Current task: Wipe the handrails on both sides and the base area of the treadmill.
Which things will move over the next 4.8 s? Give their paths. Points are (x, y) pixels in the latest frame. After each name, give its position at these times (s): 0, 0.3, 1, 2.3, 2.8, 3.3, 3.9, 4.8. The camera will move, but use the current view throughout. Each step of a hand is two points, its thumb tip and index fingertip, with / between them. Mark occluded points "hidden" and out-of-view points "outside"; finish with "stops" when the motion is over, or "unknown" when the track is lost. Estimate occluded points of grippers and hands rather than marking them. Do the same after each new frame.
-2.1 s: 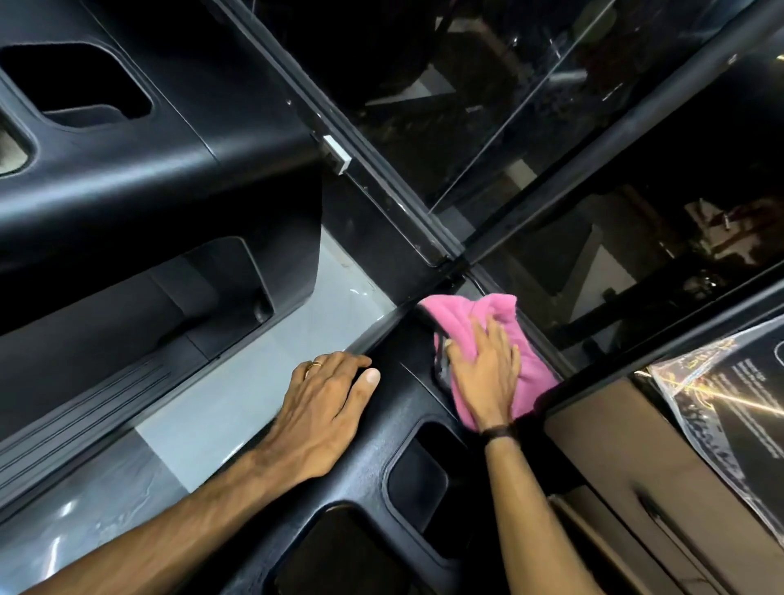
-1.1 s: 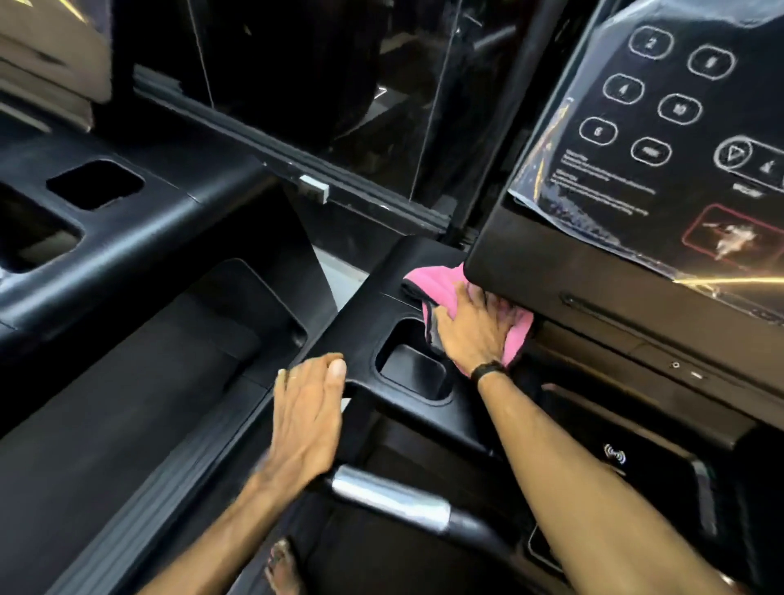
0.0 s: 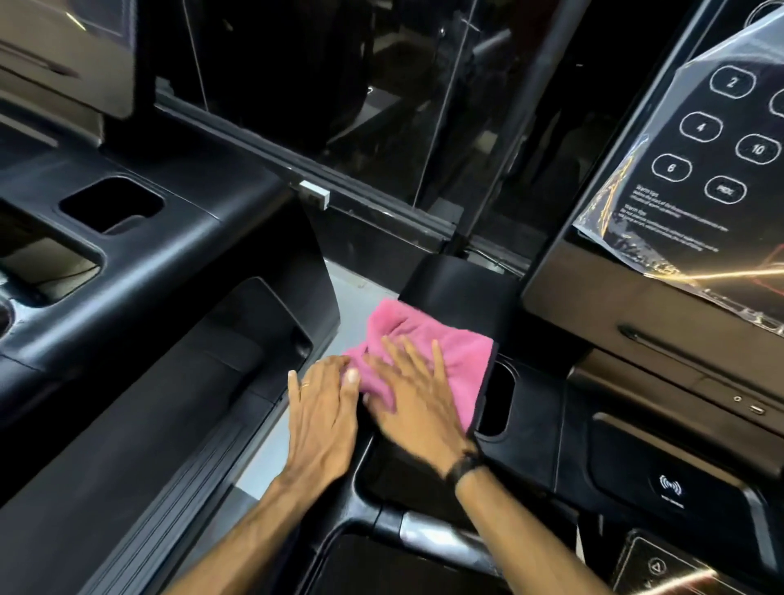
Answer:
pink cleaning cloth: (423, 362) (429, 343) (453, 399) (465, 398) (461, 401) (414, 402) (396, 539) (435, 531)
left hand: (347, 370)/(358, 364) (342, 372)/(339, 349) (375, 363)/(366, 334) (362, 379)/(341, 331) (374, 388)/(349, 337) (322, 392)/(298, 344) (275, 436)/(258, 372) (374, 526)/(329, 437)
right hand: (369, 398)/(364, 351) (379, 359)/(385, 324) (413, 436)/(414, 389) (399, 379)/(445, 388) (416, 366)/(451, 362) (356, 438)/(356, 386) (303, 541)/(314, 516) (373, 532)/(385, 506)

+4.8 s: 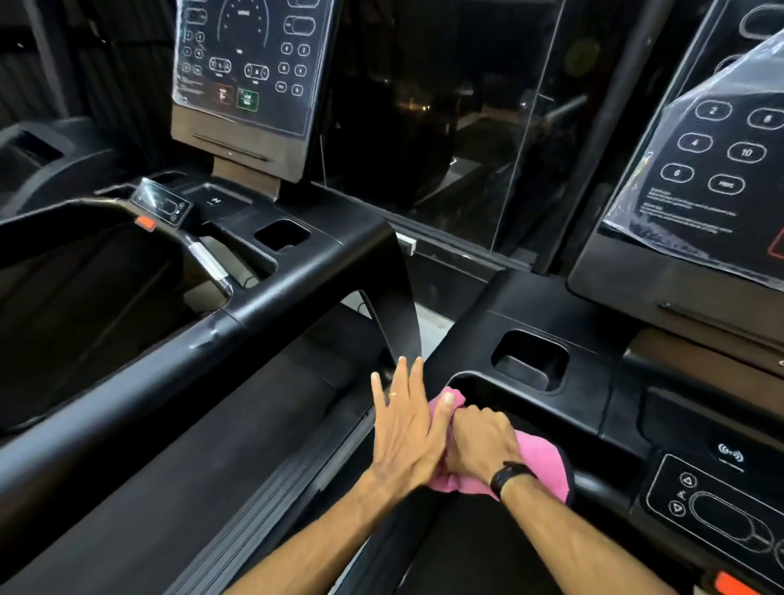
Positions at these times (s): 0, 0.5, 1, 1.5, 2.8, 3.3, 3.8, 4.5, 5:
pink cleaning cloth: (496, 454) (491, 454) (521, 467) (564, 484) (564, 486) (403, 439) (374, 465) outside outside
left hand: (447, 393)/(418, 355) (447, 400)/(421, 371) (457, 414)/(429, 371) (457, 415)/(427, 370) (448, 401)/(423, 366) (323, 368)/(321, 352) (283, 433)/(297, 417) outside outside
right hand: (447, 447)/(457, 433) (454, 455)/(465, 436) (489, 474)/(502, 446) (541, 501)/(549, 469) (516, 484)/(541, 464) (366, 420)/(382, 396) (334, 451)/(352, 442) outside outside

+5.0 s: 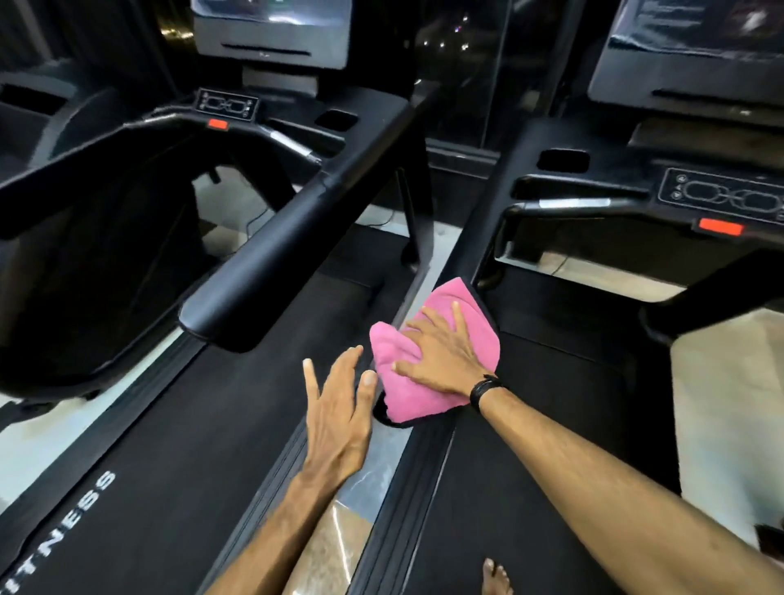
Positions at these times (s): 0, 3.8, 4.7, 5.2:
pink cleaning cloth: (434, 353) (445, 342) (451, 323) (471, 315)
left hand: (368, 372)/(363, 348) (481, 337)/(468, 288) (475, 327)/(457, 294) (482, 316)/(463, 297)
right hand: (391, 359)/(401, 331) (455, 320)/(450, 321) (471, 308)/(460, 310) (468, 290)/(477, 290)

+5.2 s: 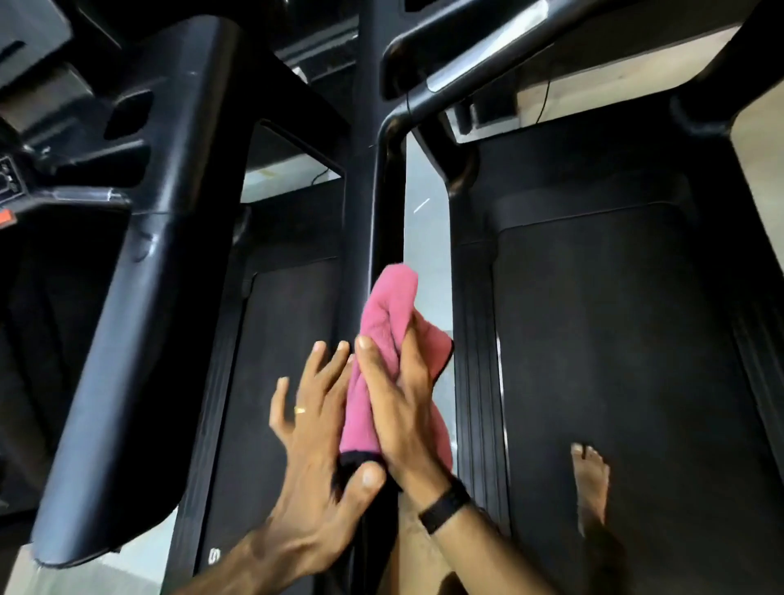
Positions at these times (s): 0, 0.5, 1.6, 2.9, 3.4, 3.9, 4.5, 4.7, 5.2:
pink cleaning cloth: (392, 368) (409, 283) (417, 207) (398, 232) (380, 467) outside outside outside hidden
left hand: (373, 436)/(360, 356) (360, 200)/(336, 168) (396, 192)/(371, 166) (232, 395)/(204, 326) outside/(163, 517) outside outside unknown
right hand: (359, 343)/(392, 303) (379, 254)/(397, 225) (400, 186)/(406, 177) (346, 269)/(332, 236) (309, 502)/(301, 465) outside outside unknown

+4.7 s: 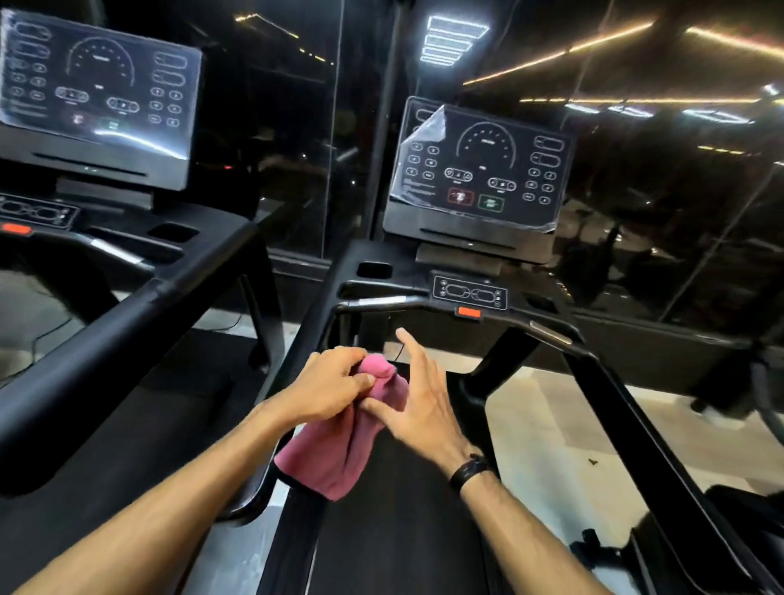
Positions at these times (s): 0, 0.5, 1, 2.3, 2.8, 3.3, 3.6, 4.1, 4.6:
pink cleaning cloth: (341, 429) (434, 403) (454, 410) (532, 351) (520, 326) (483, 297) (463, 293) (497, 301) (533, 319)
left hand: (375, 379)/(376, 382) (387, 370)/(370, 374) (415, 364)/(411, 369) (501, 321)/(508, 321) (492, 303)/(500, 302) (444, 280)/(450, 270) (413, 268)/(411, 260) (452, 262)/(441, 256) (495, 272)/(485, 266)
right hand: (363, 400)/(382, 345) (456, 343)/(475, 358) (489, 371)/(500, 381) (563, 337)/(567, 341) (550, 314)/(550, 314) (472, 287)/(496, 266) (426, 299)/(440, 274) (476, 305)/(480, 280) (511, 323)/(521, 298)

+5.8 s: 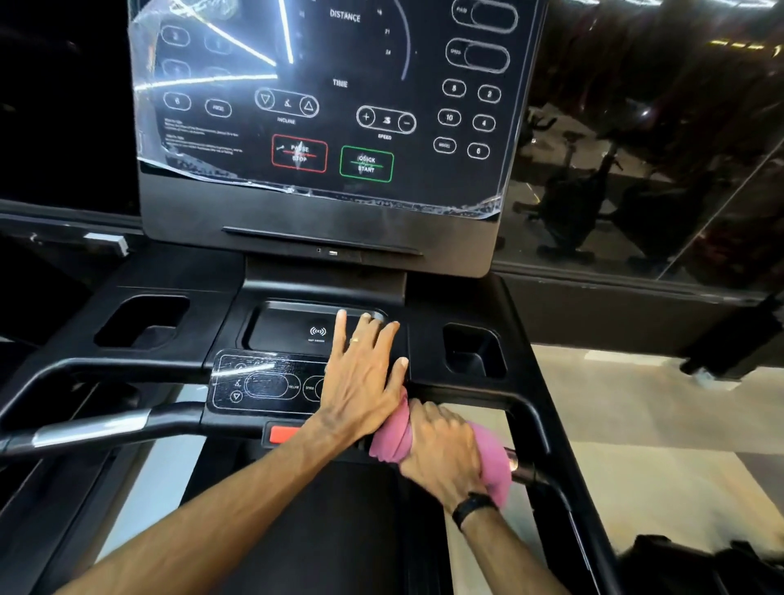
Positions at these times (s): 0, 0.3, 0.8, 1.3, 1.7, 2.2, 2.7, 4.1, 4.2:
pink cleaning cloth: (441, 448) (445, 458) (445, 458) (476, 465) (503, 467) (454, 438) (275, 402) (262, 393) (297, 395)
left hand: (404, 359)/(392, 329) (417, 372)/(377, 358) (434, 381)/(374, 359) (437, 376)/(374, 371) (439, 372)/(373, 379) (385, 332)/(353, 316) (159, 347)/(146, 334) (139, 326)/(139, 309) (172, 324)/(169, 306)
right hand: (400, 453)/(410, 427) (389, 458)/(405, 417) (395, 457)/(407, 427) (432, 479)/(442, 446) (455, 480)/(474, 433) (409, 423)/(443, 388) (238, 398)/(225, 373) (237, 371)/(220, 358) (282, 375)/(268, 354)

